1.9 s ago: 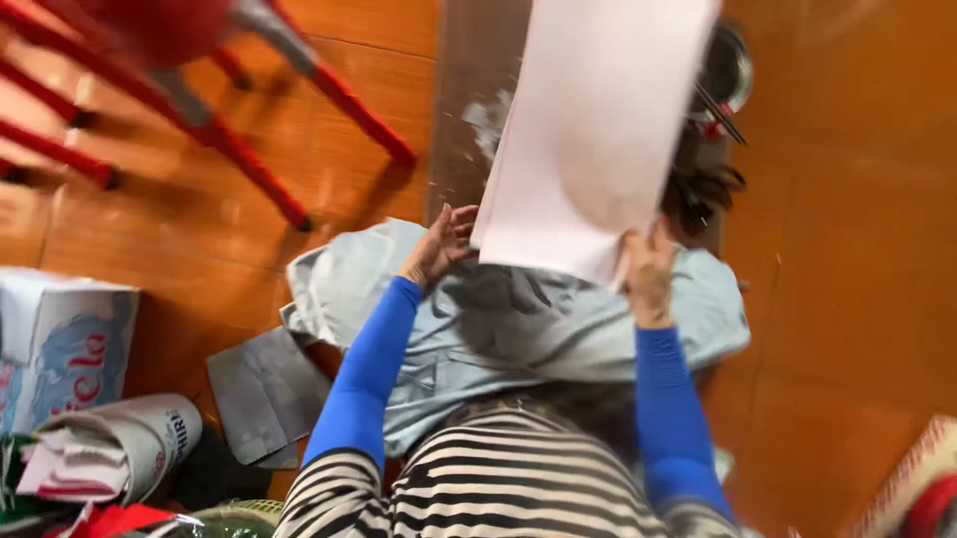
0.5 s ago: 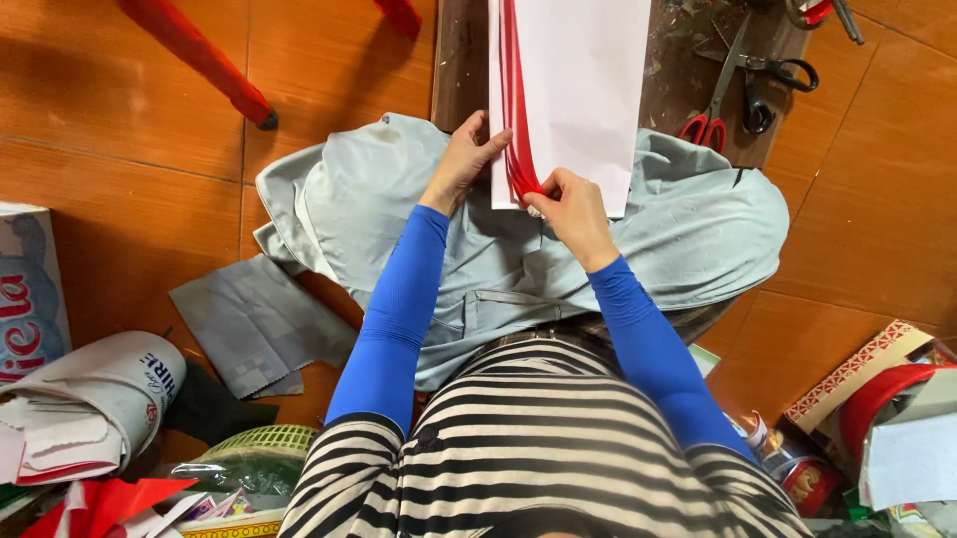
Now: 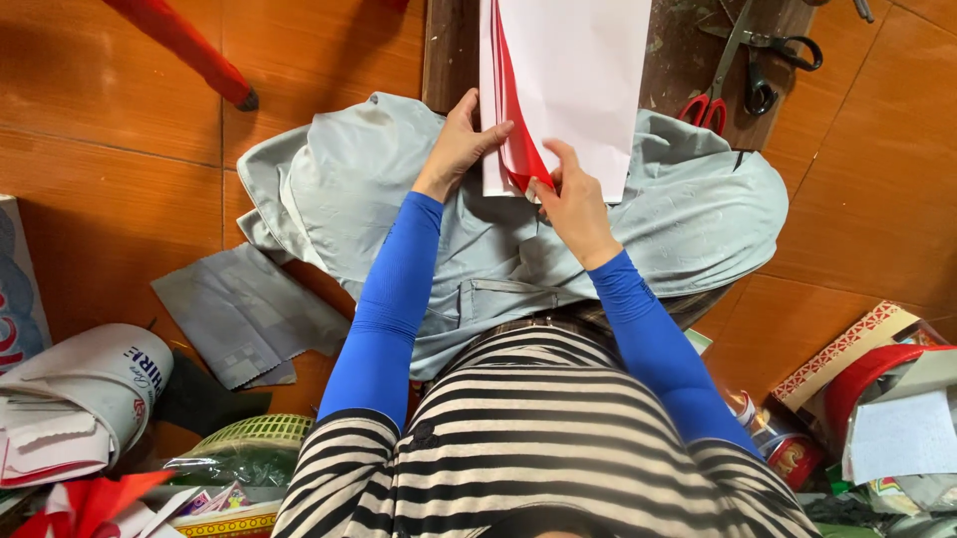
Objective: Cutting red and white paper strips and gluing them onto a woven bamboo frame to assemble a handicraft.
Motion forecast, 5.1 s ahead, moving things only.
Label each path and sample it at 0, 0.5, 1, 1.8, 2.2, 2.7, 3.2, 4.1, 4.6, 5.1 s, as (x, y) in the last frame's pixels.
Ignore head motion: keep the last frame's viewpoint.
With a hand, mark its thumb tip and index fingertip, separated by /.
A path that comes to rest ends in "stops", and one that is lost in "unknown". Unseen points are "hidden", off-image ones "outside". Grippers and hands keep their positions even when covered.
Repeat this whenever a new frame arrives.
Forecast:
folded red and white paper sheets: (565, 75) (564, 82) (567, 83) (567, 88) (568, 72) (559, 17) (526, 3) outside (493, 76) (525, 35)
long loosely folded white-backed paper: hidden hidden hidden hidden hidden hidden hidden outside outside (870, 208)
left hand: (512, 124)/(502, 97) (509, 118)/(502, 100) (509, 117)/(502, 100) (508, 120)/(504, 101) (510, 117)/(500, 98) (457, 132)/(440, 70) (419, 135)/(408, 66) (423, 210)/(378, 104) (383, 164)/(403, 105) (367, 175)/(382, 143)
right hand: (533, 181)/(541, 162) (529, 183)/(546, 184) (528, 186)/(544, 188) (532, 186)/(537, 164) (532, 183)/(552, 188) (684, 148)/(699, 118) (518, 120)/(513, 91) (590, 86)/(595, 23) (773, 80)/(779, 61) (838, 257)/(861, 233)

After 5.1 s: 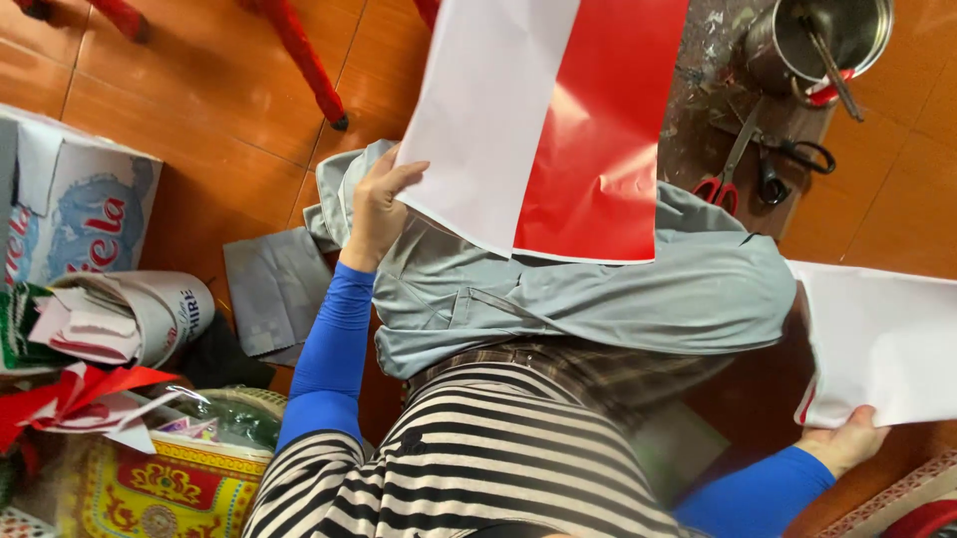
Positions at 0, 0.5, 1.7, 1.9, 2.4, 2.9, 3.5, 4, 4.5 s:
folded red and white paper sheets: (550, 112) (548, 107) (620, 106) (628, 111) (622, 109) (568, 104) (561, 100) (595, 64) outside
left hand: (412, 187)/(428, 164) (390, 197)/(410, 165) (442, 209)/(467, 174) (478, 224)/(496, 192) (498, 93)/(499, 102) (507, 102)/(513, 99) (505, 97)/(511, 79) (544, 71)/(561, 35) (513, 44)/(518, 28)
right hand: (864, 398)/(893, 380) (738, 213)/(749, 196) (785, 99)/(787, 90) (779, 101)/(786, 93) (749, 85)/(753, 50) (509, 118)/(515, 75) (509, 144)/(510, 115) (634, 108)/(616, 94) (655, 82)/(677, 54)

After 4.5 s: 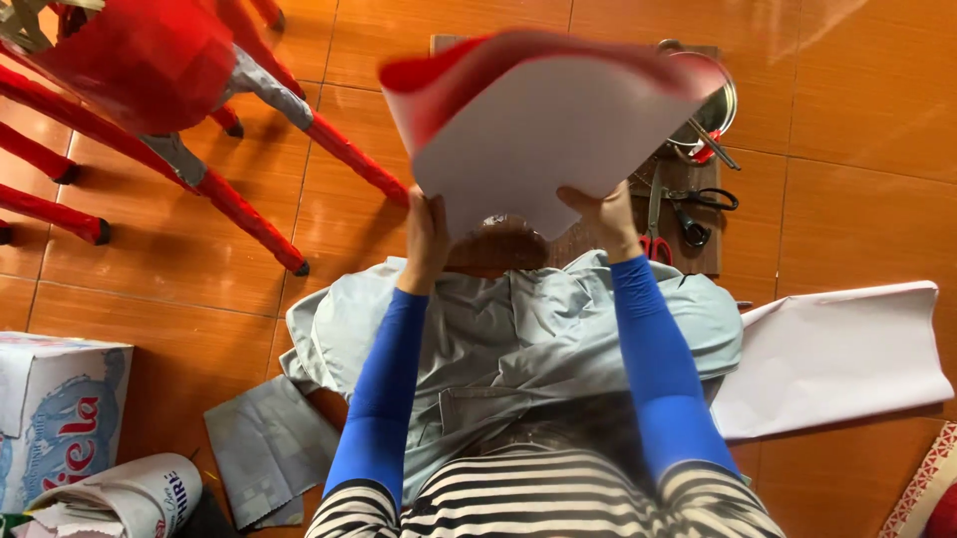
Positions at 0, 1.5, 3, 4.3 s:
folded red and white paper sheets: (538, 134) (523, 219) (526, 233) (520, 188)
left hand: (436, 195)/(437, 182) (461, 199)/(460, 208) (485, 234)/(473, 202) (483, 242)/(473, 211)
right hand: (560, 193)/(568, 169) (551, 231)/(565, 196) (547, 237)/(559, 207) (525, 126)/(548, 100)

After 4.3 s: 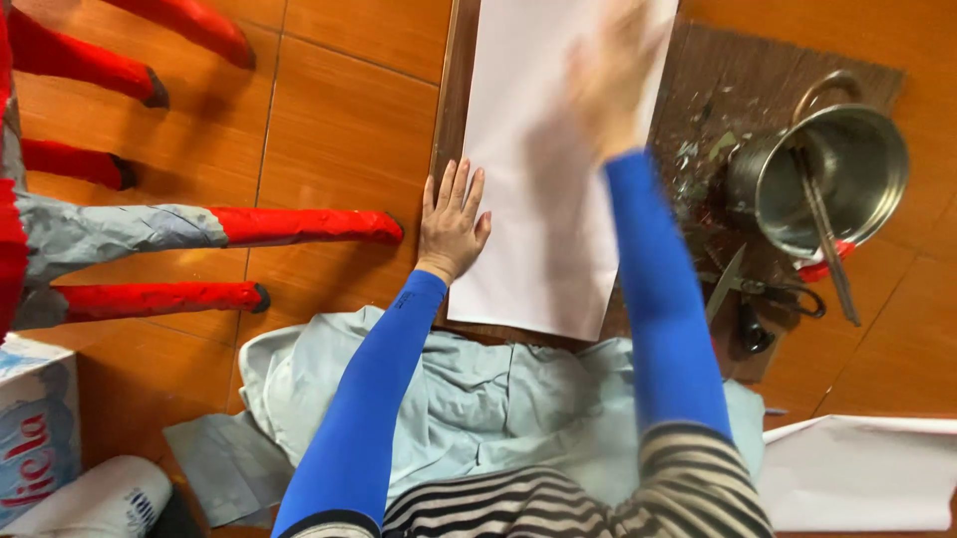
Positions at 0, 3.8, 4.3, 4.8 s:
folded red and white paper sheets: (553, 142) (539, 160) (561, 188) (580, 158)
left hand: (486, 212)/(480, 168) (461, 225)/(487, 129) (480, 184)/(502, 90) (490, 303)/(505, 277)

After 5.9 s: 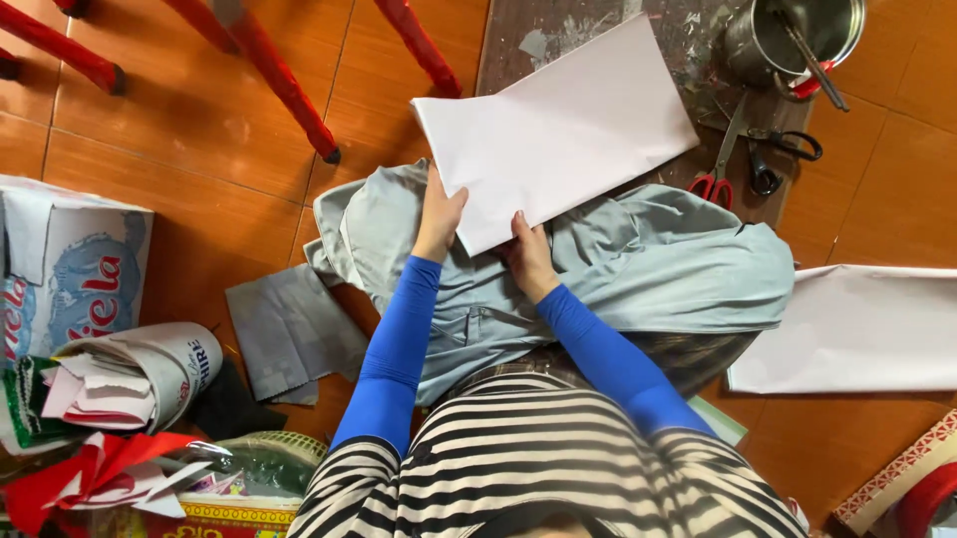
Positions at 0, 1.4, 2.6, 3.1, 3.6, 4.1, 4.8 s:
folded red and white paper sheets: (556, 138) (600, 95) (506, 123) (371, 71) (371, 71) (371, 71) (535, 132)
red-handled scissors: (719, 167) (663, 142) (670, 149) stops
black-handled pinking shears: (757, 136) (757, 136) (539, 159) (493, 114) stops
left hand: (467, 191)/(451, 154) (451, 172)/(443, 141) (460, 172)/(449, 164) (276, 111)/(212, 79) (292, 114)/(231, 77) (289, 116)/(227, 82) (459, 197)/(442, 178)
right hand: (524, 210)/(515, 199) (683, 131)/(693, 116) (542, 152)/(550, 134) unknown

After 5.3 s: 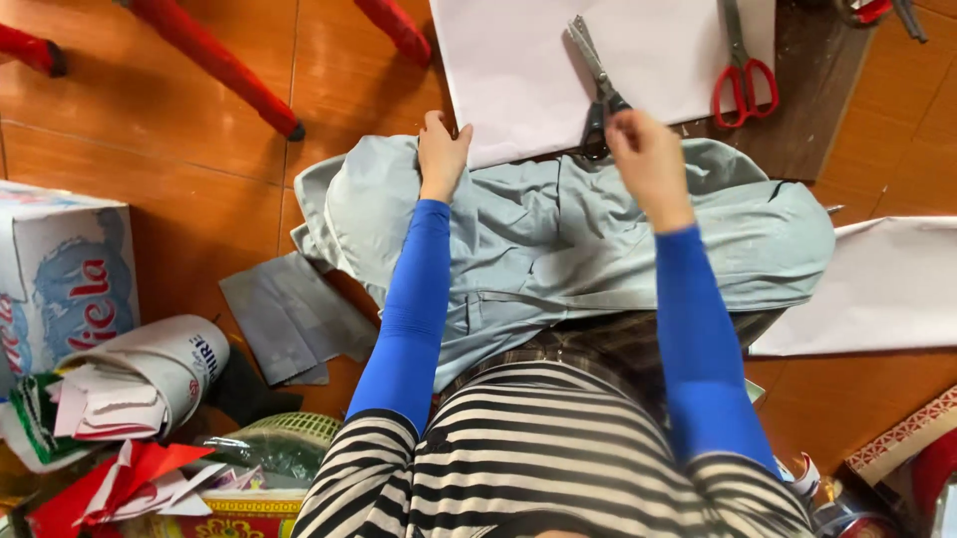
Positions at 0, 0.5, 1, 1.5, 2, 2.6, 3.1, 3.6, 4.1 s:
folded red and white paper sheets: (606, 60) (602, 68) (595, 74) (582, 96) (583, 71) (565, 39) (570, 32) (580, 35) (579, 38)
black-handled pinking shears: (604, 87) (591, 115) (523, 210) (511, 204) (503, 170) (489, 151) (486, 123) (485, 115) (478, 81)
left hand: (469, 127)/(439, 110) (477, 138)/(464, 120) (487, 150)/(469, 117) (483, 155)/(462, 119) (483, 149)/(460, 105) (461, 118)/(432, 73) stops
right hand: (610, 130)/(615, 122) (593, 161)/(619, 108) (526, 226)/(511, 224) (498, 227)/(502, 225) (495, 188)/(494, 192) (483, 166)/(481, 178) (482, 138)/(479, 150) (472, 139)/(480, 140) (464, 101)/(468, 95)

